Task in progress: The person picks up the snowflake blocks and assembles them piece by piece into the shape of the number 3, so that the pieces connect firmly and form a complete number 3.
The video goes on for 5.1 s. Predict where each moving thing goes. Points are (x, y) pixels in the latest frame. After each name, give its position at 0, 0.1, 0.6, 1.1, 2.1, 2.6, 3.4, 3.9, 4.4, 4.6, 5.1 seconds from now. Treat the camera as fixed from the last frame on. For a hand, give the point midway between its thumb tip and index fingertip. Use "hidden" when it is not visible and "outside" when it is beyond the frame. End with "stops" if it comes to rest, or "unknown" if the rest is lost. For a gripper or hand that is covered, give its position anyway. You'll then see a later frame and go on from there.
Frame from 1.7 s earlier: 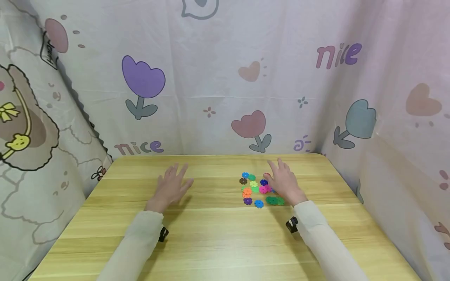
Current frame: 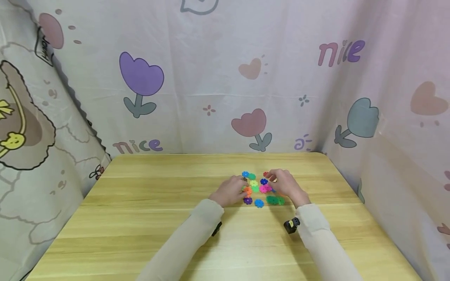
orange snowflake block: (248, 190) (248, 190) (250, 192) (249, 193) (221, 190) (216, 192) (213, 199) (219, 199) stops
pink snowflake block: (264, 189) (264, 189) (264, 189) (264, 189) (264, 189) (264, 189) (258, 188) (250, 188) (241, 190) (238, 192) (235, 195)
left hand: (245, 194) (245, 195) (245, 197) (245, 195) (216, 191) (211, 193) (209, 199) (214, 200) stops
right hand: (264, 183) (264, 183) (263, 184) (262, 184) (258, 188) (259, 190) (252, 190) (244, 190) (235, 192) (232, 194) (230, 197)

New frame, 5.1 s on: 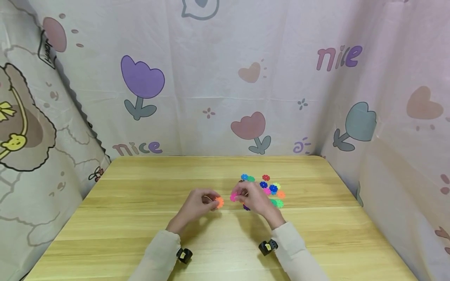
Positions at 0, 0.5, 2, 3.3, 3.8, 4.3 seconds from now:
pink snowflake block: (234, 197) (231, 199) (228, 201) stops
right hand: (229, 200) (226, 201) (224, 204) (224, 202) (228, 200) (241, 202)

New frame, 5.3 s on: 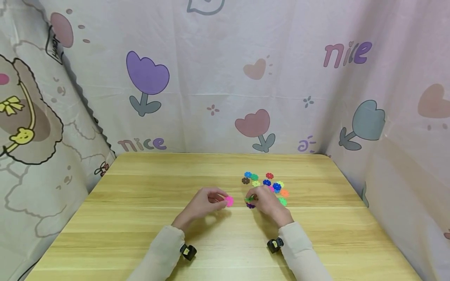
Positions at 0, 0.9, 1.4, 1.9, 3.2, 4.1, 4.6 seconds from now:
orange snowflake block: hidden hidden hidden (223, 202) (223, 210) stops
light green snowflake block: (249, 199) (248, 197) (239, 196) (236, 196) (232, 199) (227, 200) (224, 198)
right hand: (245, 203) (243, 198) (235, 200) (233, 200) (230, 202) (238, 203) (245, 208)

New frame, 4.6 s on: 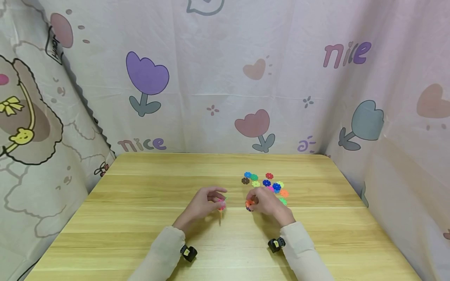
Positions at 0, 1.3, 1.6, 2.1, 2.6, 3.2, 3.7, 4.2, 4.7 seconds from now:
orange snowflake block: (250, 204) (244, 192) (239, 193) (236, 197) (234, 197) (234, 199) (230, 190) (230, 191) (226, 193)
right hand: (244, 208) (238, 192) (233, 192) (230, 194) (229, 196) (228, 198) (227, 191) (229, 192) (233, 195)

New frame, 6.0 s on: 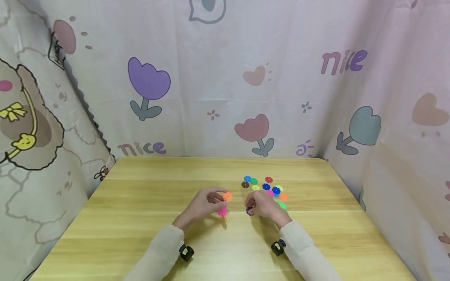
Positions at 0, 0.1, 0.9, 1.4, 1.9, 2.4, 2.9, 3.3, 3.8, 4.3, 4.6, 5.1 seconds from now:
orange snowflake block: (224, 218) (224, 218) (222, 220) (223, 220) (226, 220) (226, 220) (226, 221) (225, 223) stops
purple snowflake block: (250, 211) (250, 211) (245, 202) (241, 194) (238, 194) (238, 195) (235, 196) (231, 197) stops
light blue snowflake block: hidden hidden (261, 212) (261, 212) (261, 212) (261, 212) (261, 212) (261, 212) (261, 209) (252, 198) (244, 193) (238, 193)
right hand: (243, 212) (244, 213) (239, 203) (235, 196) (232, 197) (232, 198) (236, 195) (252, 205) (255, 213) (244, 199) (238, 193) (231, 191)

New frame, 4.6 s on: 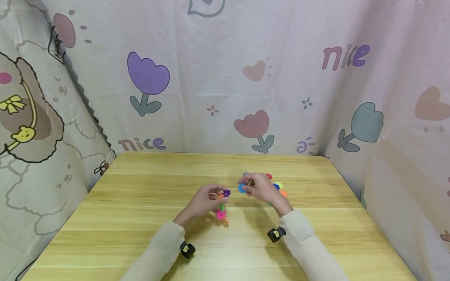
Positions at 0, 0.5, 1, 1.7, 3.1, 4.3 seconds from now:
orange snowflake block: (224, 222) (225, 221) (224, 222) (224, 225) (234, 222) (235, 223)
light blue snowflake block: (242, 188) (236, 188) (234, 192) (233, 195) (225, 191) (226, 192)
right hand: (236, 188) (229, 187) (226, 190) (226, 193) (248, 182) (248, 186)

